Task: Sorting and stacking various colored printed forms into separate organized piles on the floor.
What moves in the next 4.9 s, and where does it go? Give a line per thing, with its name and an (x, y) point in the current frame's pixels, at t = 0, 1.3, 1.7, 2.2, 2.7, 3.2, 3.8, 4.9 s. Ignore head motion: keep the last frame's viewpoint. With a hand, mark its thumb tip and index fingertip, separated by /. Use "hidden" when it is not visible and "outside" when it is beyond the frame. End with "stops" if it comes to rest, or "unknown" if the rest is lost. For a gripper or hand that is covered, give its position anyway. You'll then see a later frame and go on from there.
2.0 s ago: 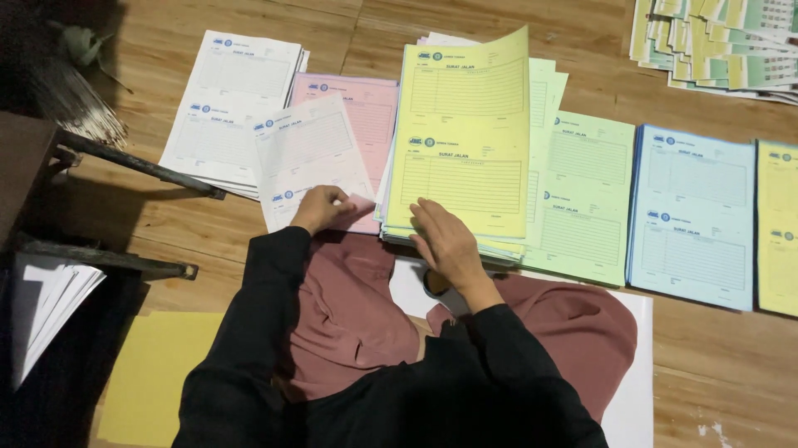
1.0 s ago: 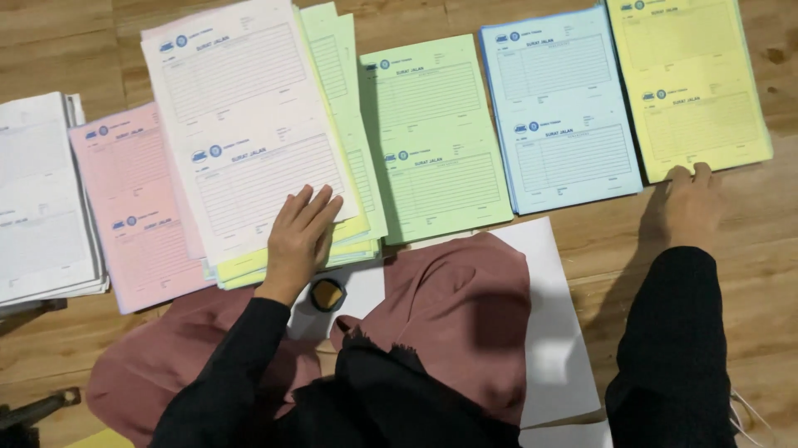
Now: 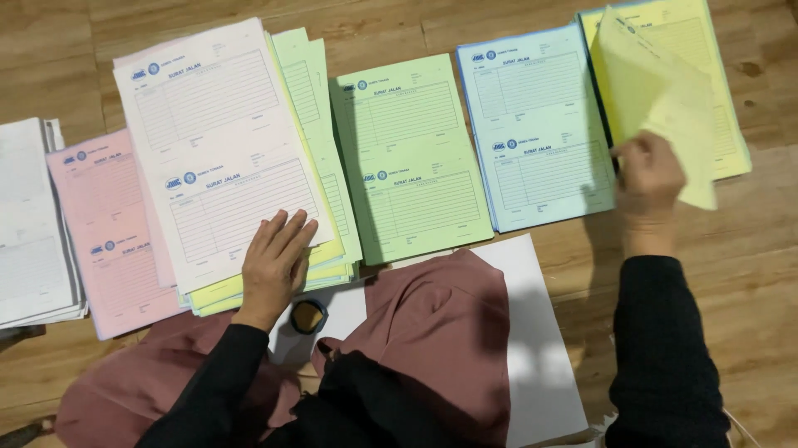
set of yellow, blue and green forms: (661, 106) (550, 139) (513, 146) (396, 167) (411, 173) (434, 145) (445, 129) (424, 152)
white and pink form pair: (27, 221) (27, 221) (27, 221) (27, 221) (27, 221) (27, 221) outside (104, 246)
left hand: (304, 250)/(313, 221) (302, 252)/(312, 231) (299, 251)/(306, 230) (303, 258)/(304, 239) (103, 259)/(95, 241) (54, 288)/(28, 264) outside (180, 294)/(173, 290)
right hand: (633, 155)/(621, 153) (540, 230)/(558, 225) (489, 176)/(484, 167) (391, 278)/(396, 248) (407, 247)/(413, 241) (434, 231)/(448, 234) (448, 207)/(465, 211) (452, 206)/(461, 211)

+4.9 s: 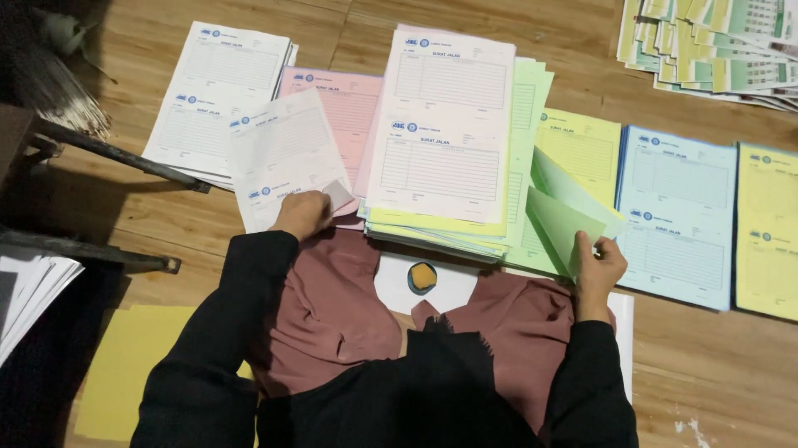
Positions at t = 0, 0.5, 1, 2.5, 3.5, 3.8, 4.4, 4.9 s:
set of yellow, blue and green forms: (574, 187) (611, 178) (491, 125) hidden hidden hidden hidden hidden
left hand: (325, 220)/(321, 215) (327, 217)/(324, 215) (303, 186)/(301, 181) (416, 77)/(388, 88) (388, 165)/(367, 174) (372, 186)/(368, 180) (373, 200)/(367, 204) (371, 118)/(362, 134)
right hand: (583, 234)/(588, 242) (653, 204)/(653, 225) (411, 181)/(400, 173) (503, 108)/(518, 115) (493, 203)/(519, 202) (514, 221)/(514, 212) (511, 226)/(513, 224) (545, 156)/(551, 158)

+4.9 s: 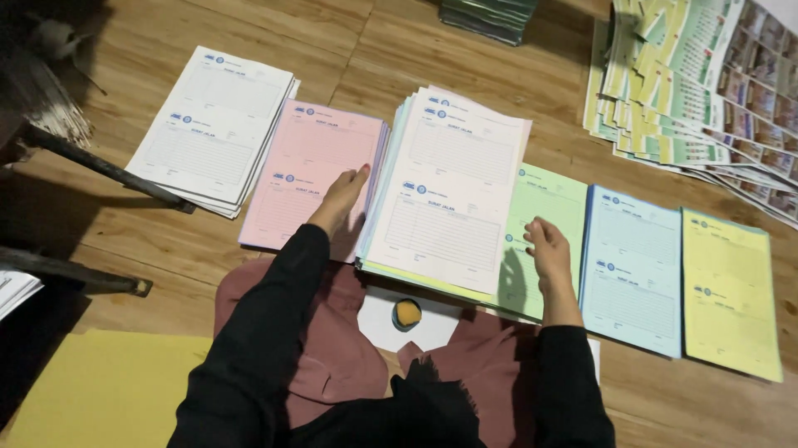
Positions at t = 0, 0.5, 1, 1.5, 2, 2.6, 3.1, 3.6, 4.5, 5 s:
thick stack of collated forms: (449, 193) (438, 184) (444, 197) (445, 191) (447, 189) (433, 197) (445, 189) (442, 191) stops
left hand: (370, 164)/(355, 174) (400, 120)/(385, 135) (430, 323)/(474, 247) (431, 297)/(471, 221) (400, 240)/(367, 223) (350, 246)/(343, 233) (365, 241)/(359, 235) (362, 251)/(358, 248) (353, 249)/(362, 242) (369, 241)/(364, 242)
right hand: (535, 223)/(538, 222) (494, 154)/(509, 165) (459, 106)/(469, 92) (451, 119)/(468, 104) (484, 262)/(502, 250) (507, 281)/(504, 270) (496, 284)/(502, 273) (495, 285)/(501, 280) (512, 276)/(512, 269) (488, 272)/(489, 281)

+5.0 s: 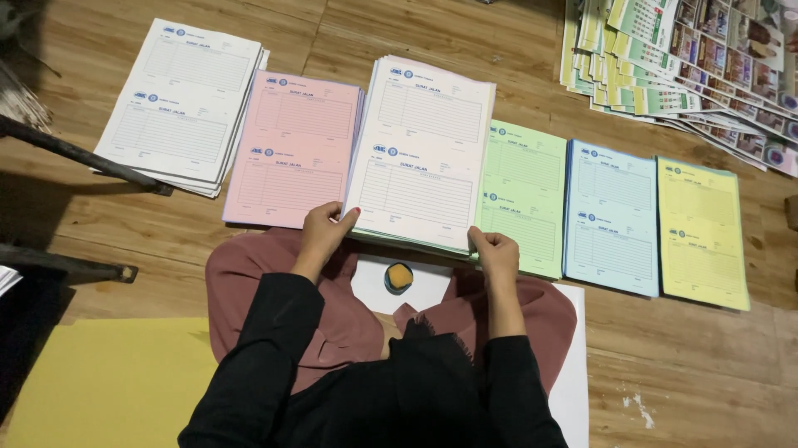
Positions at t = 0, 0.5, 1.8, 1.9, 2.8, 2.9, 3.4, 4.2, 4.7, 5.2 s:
left hand: (356, 212)/(352, 214) (354, 211)/(350, 210) (369, 188)/(372, 195) (333, 177)/(355, 191) (360, 205)/(371, 207) (357, 205)/(367, 207) (369, 202)/(361, 195) (389, 194)/(375, 181) (397, 241)/(397, 229) (321, 214)/(319, 200)
right hand: (473, 233)/(475, 242) (469, 229)/(471, 236) (426, 226)/(422, 210) (434, 222)/(426, 210) (401, 235)/(408, 201) (403, 235)/(409, 201) (415, 238)/(418, 208) (425, 240)/(439, 194) (441, 223)/(432, 212) (430, 241)/(450, 205)

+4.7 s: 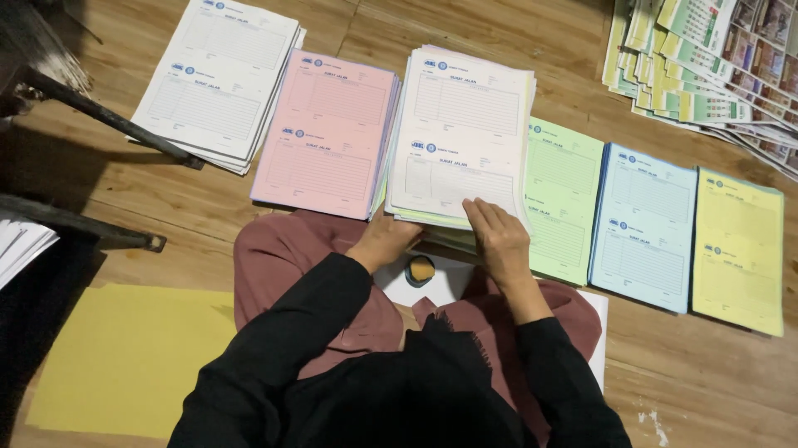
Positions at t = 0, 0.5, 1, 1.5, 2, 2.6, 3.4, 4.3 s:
left hand: (424, 229)/(426, 218) (350, 197)/(348, 183) (401, 137)/(380, 146) (447, 97)/(408, 85) (460, 256)/(502, 182) (416, 193)/(384, 184) (415, 307)/(421, 279) (444, 306)/(430, 304)
right hand: (473, 214)/(464, 202) (460, 232)/(483, 197) (518, 189)/(535, 197) (534, 114)/(559, 121) (479, 85)/(488, 77) (506, 229)/(517, 220) (421, 310)/(431, 283) (663, 276)/(664, 275)

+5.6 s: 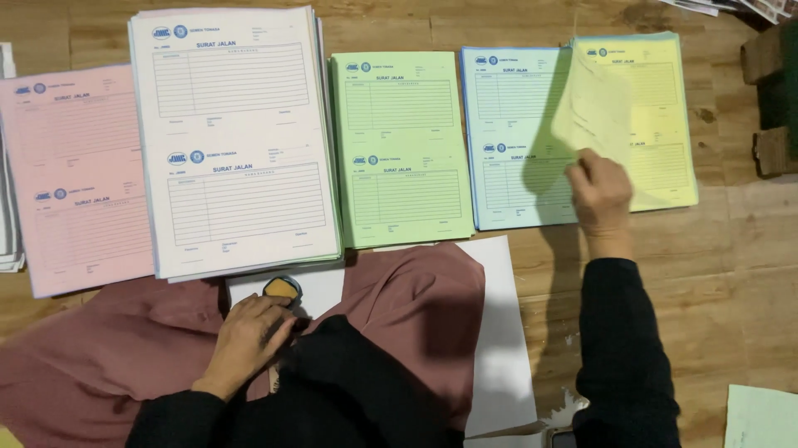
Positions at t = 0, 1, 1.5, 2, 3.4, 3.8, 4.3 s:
set of yellow, blue and green forms: (598, 118) (478, 112) (413, 157) (432, 154) (428, 149) (428, 155) (450, 145)
white printed form: outside outside outside outside outside (108, 183) (99, 204)
left hand: (291, 323)/(286, 319) (289, 351)/(282, 348) (238, 344)/(236, 334) (7, 254)/outside outside (181, 286)/(182, 247) (158, 267)/(150, 265)
right hand: (582, 158)/(578, 172) (476, 180)/(454, 168) (392, 261)/(398, 241) (416, 236)/(408, 221) (428, 221)/(437, 218) (426, 221)/(436, 219) (475, 189)/(495, 176)

